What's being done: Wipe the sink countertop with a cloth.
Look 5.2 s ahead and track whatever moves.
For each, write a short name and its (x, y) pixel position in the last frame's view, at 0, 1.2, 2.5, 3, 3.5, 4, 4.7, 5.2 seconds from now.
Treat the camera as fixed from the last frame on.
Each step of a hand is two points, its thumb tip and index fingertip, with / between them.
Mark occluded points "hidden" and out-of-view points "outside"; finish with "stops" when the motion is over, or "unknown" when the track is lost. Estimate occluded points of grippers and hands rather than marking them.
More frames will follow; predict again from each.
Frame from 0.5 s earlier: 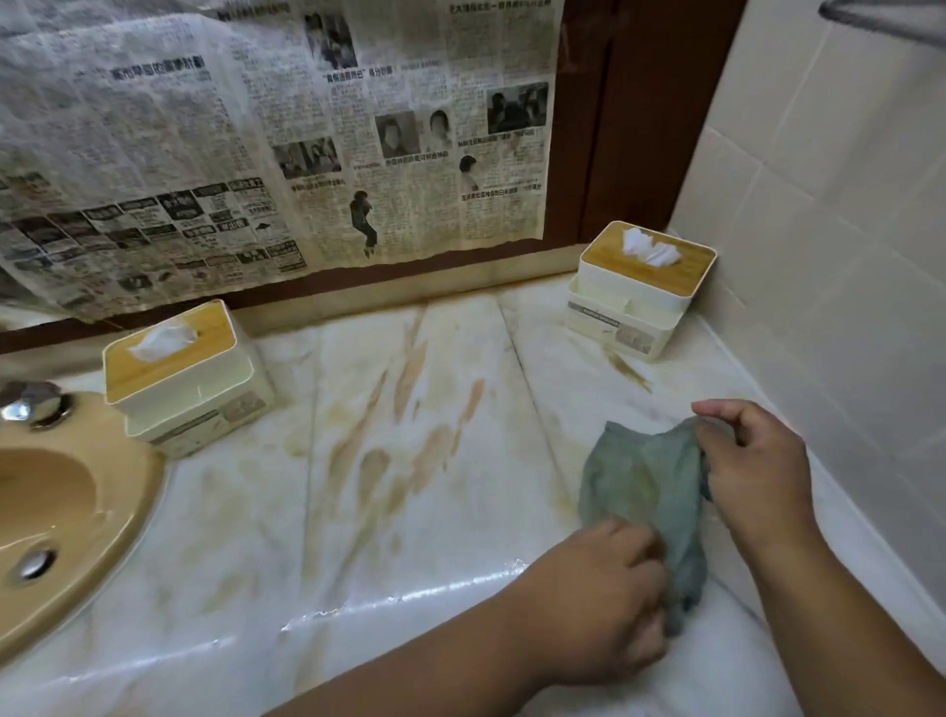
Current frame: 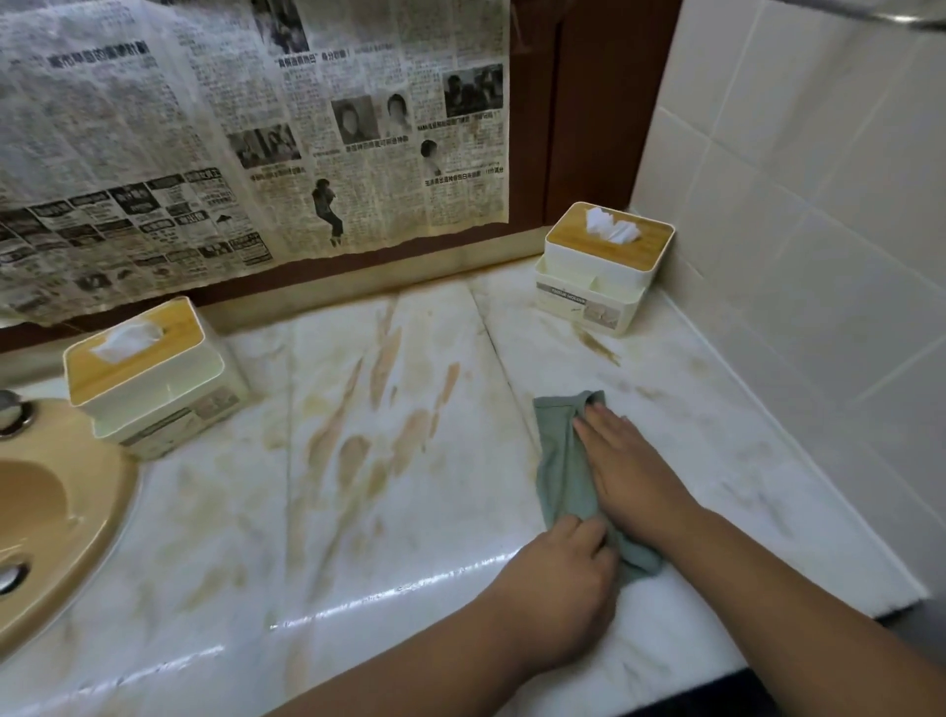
green cloth: (571, 476) (391, 504) (280, 409) (217, 483) (107, 645) outside outside (12, 713)
left hand: (608, 579)/(599, 570) (349, 558)/(361, 544) (351, 477)/(342, 490) (291, 555)/(280, 570) outside outside outside (12, 681)/(21, 651)
right hand: (591, 454)/(578, 422) (398, 431)/(399, 431) (308, 403)/(263, 380) (245, 481)/(195, 451) (138, 638)/(102, 618) outside (32, 681)/(22, 662) (23, 713)/outside

